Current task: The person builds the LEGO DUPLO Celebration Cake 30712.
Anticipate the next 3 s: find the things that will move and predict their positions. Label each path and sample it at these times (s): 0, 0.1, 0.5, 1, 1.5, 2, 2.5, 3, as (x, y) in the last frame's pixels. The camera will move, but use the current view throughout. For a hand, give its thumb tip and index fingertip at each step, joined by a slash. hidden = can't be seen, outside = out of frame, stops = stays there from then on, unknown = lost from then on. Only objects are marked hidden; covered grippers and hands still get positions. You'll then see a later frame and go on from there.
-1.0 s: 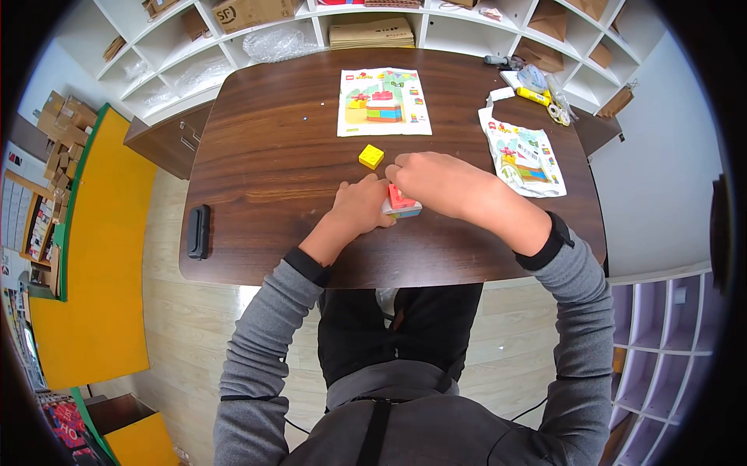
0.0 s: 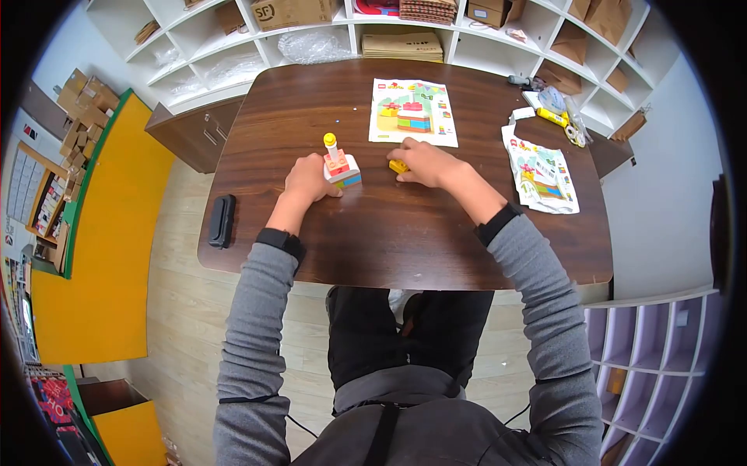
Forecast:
multicolored DUPLO cake with candle: (342, 170) (347, 166) (365, 161) stops
yellow square DUPLO brick: (398, 167) (402, 173) (420, 183) (420, 183) (421, 193) (414, 177) stops
pink DUPLO flower piece: hidden hidden (476, 205) (433, 179) (425, 184) (415, 167) stops
left hand: (337, 193)/(323, 167) (342, 188)/(327, 164) (357, 184)/(344, 155) (367, 182)/(349, 154) (366, 182)/(351, 154) (366, 181)/(354, 155) (371, 181)/(354, 149) (370, 192)/(300, 150)
right hand: (400, 173)/(391, 152) (411, 182)/(396, 161) (486, 211)/(468, 186) (437, 181)/(436, 169) (428, 182)/(424, 174) (418, 166)/(412, 155) (449, 157)/(448, 128) (431, 288)/(444, 210)

